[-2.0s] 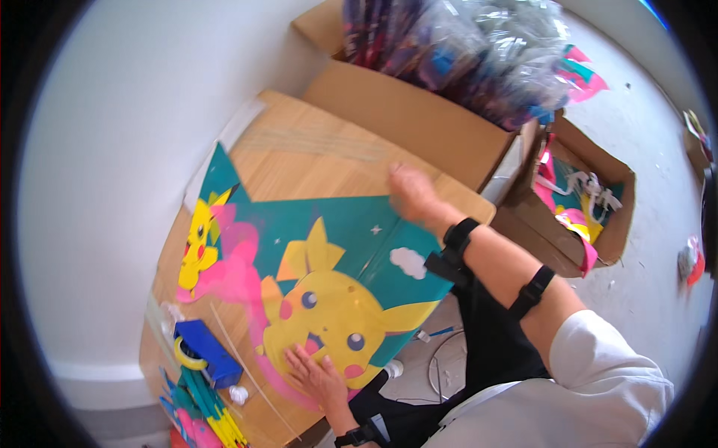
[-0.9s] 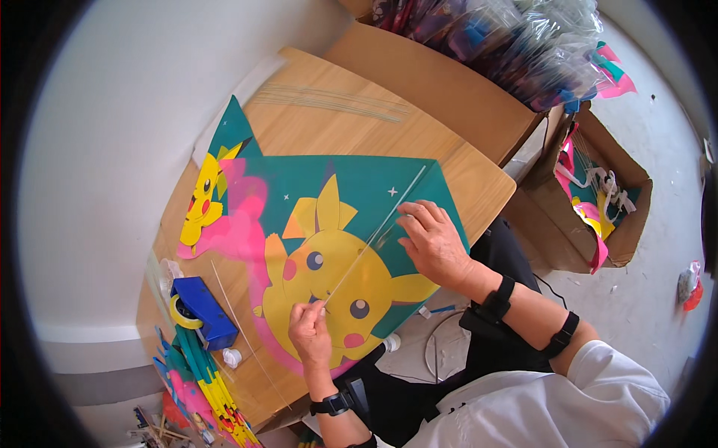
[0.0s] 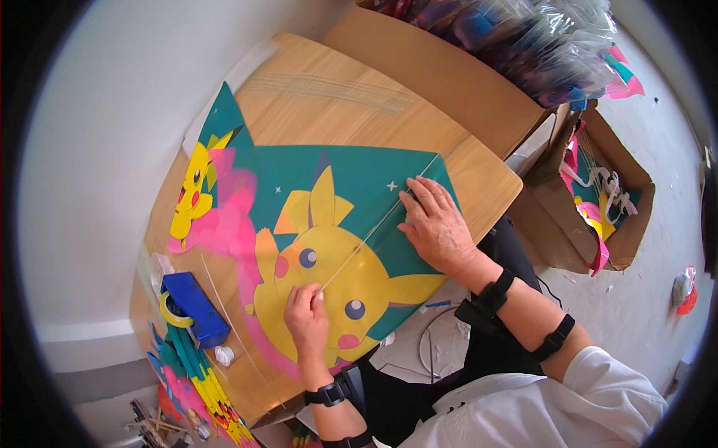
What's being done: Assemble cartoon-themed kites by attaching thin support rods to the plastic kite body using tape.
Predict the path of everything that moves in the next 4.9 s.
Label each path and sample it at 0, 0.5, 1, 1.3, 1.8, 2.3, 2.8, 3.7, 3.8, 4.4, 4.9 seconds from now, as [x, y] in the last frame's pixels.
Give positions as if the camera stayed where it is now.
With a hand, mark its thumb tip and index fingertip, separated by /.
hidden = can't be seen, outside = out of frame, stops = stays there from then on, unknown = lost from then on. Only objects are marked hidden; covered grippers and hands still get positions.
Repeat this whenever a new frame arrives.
thin support rod: [230, 327] [230, 327] [230, 327] [230, 327] [230, 327] [271, 348] [296, 398] [292, 393] [287, 398] [261, 358] [248, 351]
long strip of clear tape: hidden hidden hidden hidden hidden hidden hidden [238, 376] [281, 401] [307, 400] [281, 406]
left hand: [320, 296]/[318, 288] [357, 250]/[354, 242] [353, 257]/[348, 246] [351, 259]/[350, 250] [289, 319]/[279, 316] [303, 374]/[304, 377] [219, 366]/[212, 359] [265, 394]/[266, 399] [336, 441]/[338, 444] outside outside
right hand: [407, 227]/[407, 194] [405, 227]/[406, 194] [407, 226]/[408, 193] [409, 224]/[408, 192] [415, 216]/[409, 188] [316, 373]/[324, 372] [337, 413]/[344, 414] [331, 411]/[337, 414] [322, 414]/[329, 418] [285, 371]/[291, 376] [213, 327]/[216, 332]

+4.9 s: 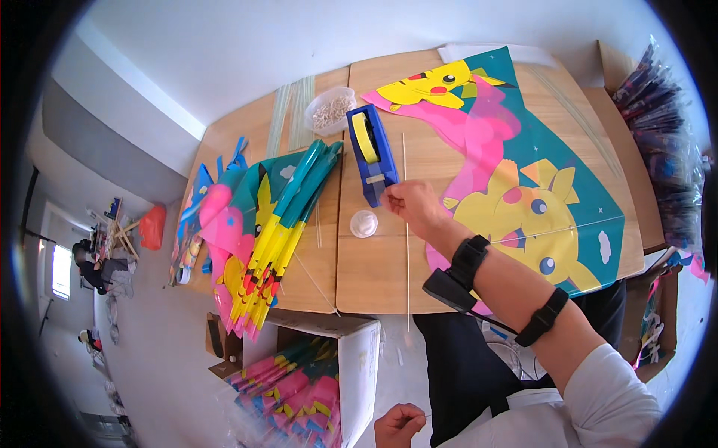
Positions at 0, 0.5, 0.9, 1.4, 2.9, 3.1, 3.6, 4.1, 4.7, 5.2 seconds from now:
long strip of clear tape: [395, 314] [397, 312] [395, 307] [405, 308] [563, 229] stops
left hand: [423, 417]/[421, 420] [420, 412]/[419, 415] [411, 411]/[411, 414] [397, 411]/[397, 410] [455, 242]/[454, 241] [457, 243]/[456, 242] [455, 247]/[453, 248] [459, 248]/[454, 251] [462, 241]/[457, 244] [460, 242]/[457, 246]
right hand: [388, 187]/[388, 194] [376, 190]/[381, 193] [377, 184]/[383, 190] [406, 186]/[412, 185] [620, 217]/[621, 219] stops

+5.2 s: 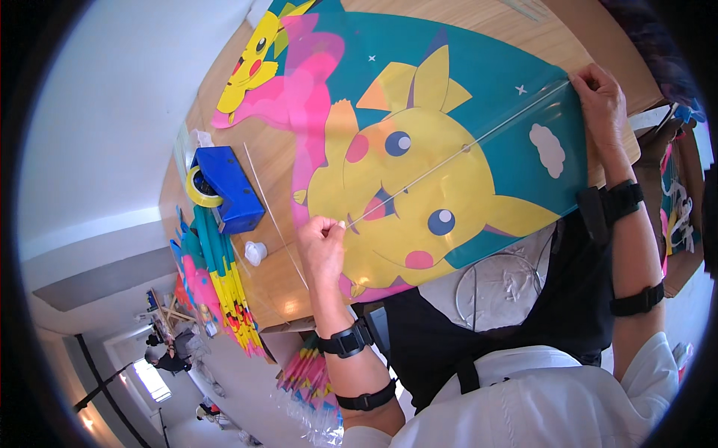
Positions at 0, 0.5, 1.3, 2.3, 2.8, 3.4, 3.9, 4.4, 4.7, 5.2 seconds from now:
left hand: [340, 223]/[339, 228] [344, 222]/[342, 227] [343, 225]/[338, 231] [288, 252]/[265, 244] [224, 215]/[226, 215] [230, 229]/[229, 229] [251, 220]/[253, 221] [327, 242]/[323, 246] [342, 231]/[336, 236] [349, 225]/[343, 229]

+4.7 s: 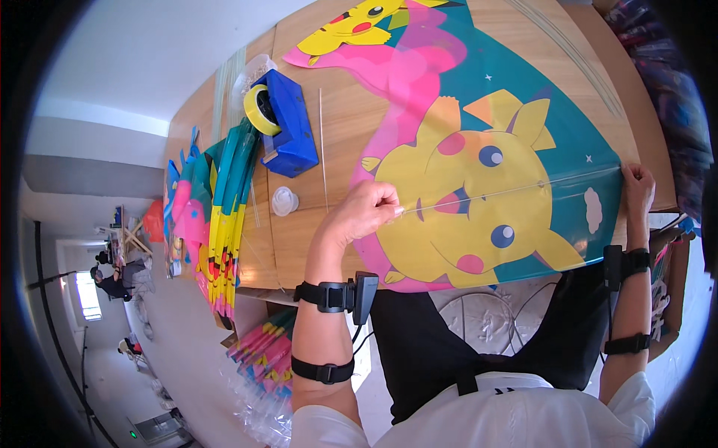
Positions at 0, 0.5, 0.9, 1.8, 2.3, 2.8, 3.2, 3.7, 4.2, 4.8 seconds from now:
Pikachu kite sheet: [498, 184] [498, 184] [498, 184] [498, 184] [498, 184] [498, 184] [496, 180] [529, 173] [535, 169] [525, 170]
thin support rod: [538, 184] [538, 184] [538, 184] [538, 184] [538, 184] [538, 184] [540, 185] [573, 190] [577, 191] [566, 192]
left hand: [399, 213]/[392, 215] [409, 209]/[403, 211] [412, 209]/[407, 213] [409, 209]/[399, 208] [388, 215]/[368, 208] [409, 246]/[380, 207] [416, 217]/[396, 182] [626, 177]/[633, 166] [634, 184]/[640, 179] [626, 186]/[624, 178]
right hand: [627, 165]/[631, 171] [626, 165]/[630, 171] [626, 165]/[630, 170] [626, 165]/[630, 171] [624, 164]/[629, 170] [620, 165]/[626, 172] [617, 165]/[619, 171] [628, 183]/[633, 184] [635, 192]/[638, 188] [637, 185]/[619, 189]

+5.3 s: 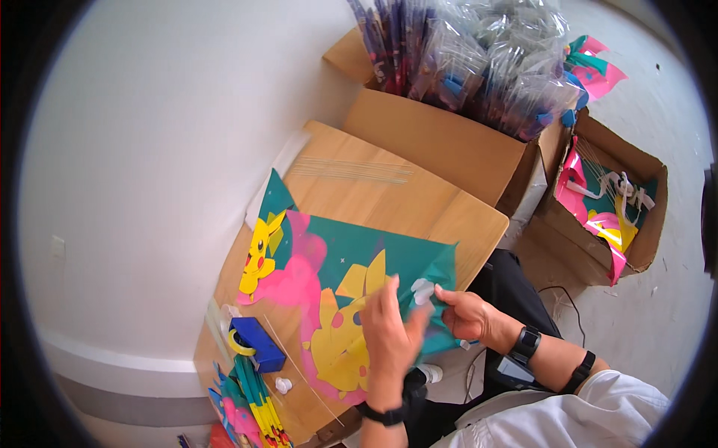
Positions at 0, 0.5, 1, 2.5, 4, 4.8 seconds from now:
Pikachu kite sheet: [353, 302] [349, 303] [346, 294] [353, 317] [360, 302] [364, 301]
left hand: [426, 302]/[396, 278] [335, 363]/[338, 355] [317, 299]/[313, 304] [258, 360]/[258, 363] [431, 253]/[429, 254] [438, 244]/[435, 246]
right hand: [436, 287]/[420, 295] [449, 298]/[447, 276] [429, 259]/[428, 260] [457, 237]/[459, 236] [448, 251]/[444, 255] [445, 253]/[442, 258]

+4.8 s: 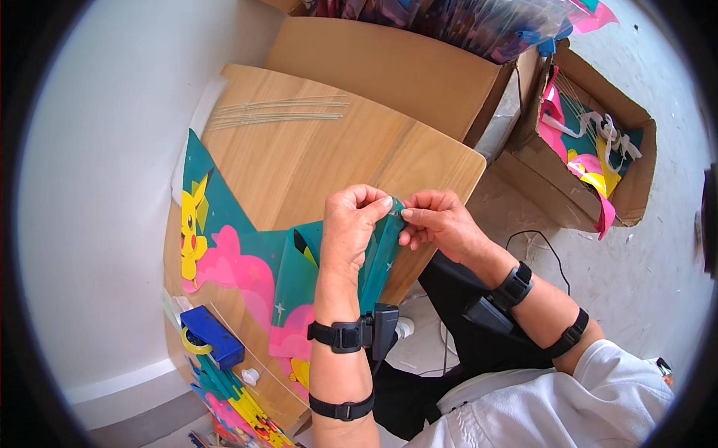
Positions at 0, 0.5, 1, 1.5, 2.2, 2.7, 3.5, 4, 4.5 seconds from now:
Pikachu kite sheet: [309, 274] [303, 275] [305, 274] [299, 272] [323, 284] [326, 285] [339, 286] stops
thin support rod: hidden hidden hidden hidden [426, 229] [428, 245] [430, 265] [429, 268] [426, 270]
left hand: [392, 197]/[388, 200] [378, 183]/[385, 184] [397, 213]/[391, 215] [391, 228]/[380, 230] [432, 270]/[427, 243] [430, 248]/[423, 243] [440, 249]/[429, 252] stops
right hand: [404, 209]/[399, 215] [400, 213]/[404, 221] [400, 215]/[402, 222] [408, 202]/[408, 207] [431, 232]/[425, 232] [442, 217]/[436, 224] [446, 220]/[455, 236] [446, 218]/[456, 233] [444, 224]/[450, 236]

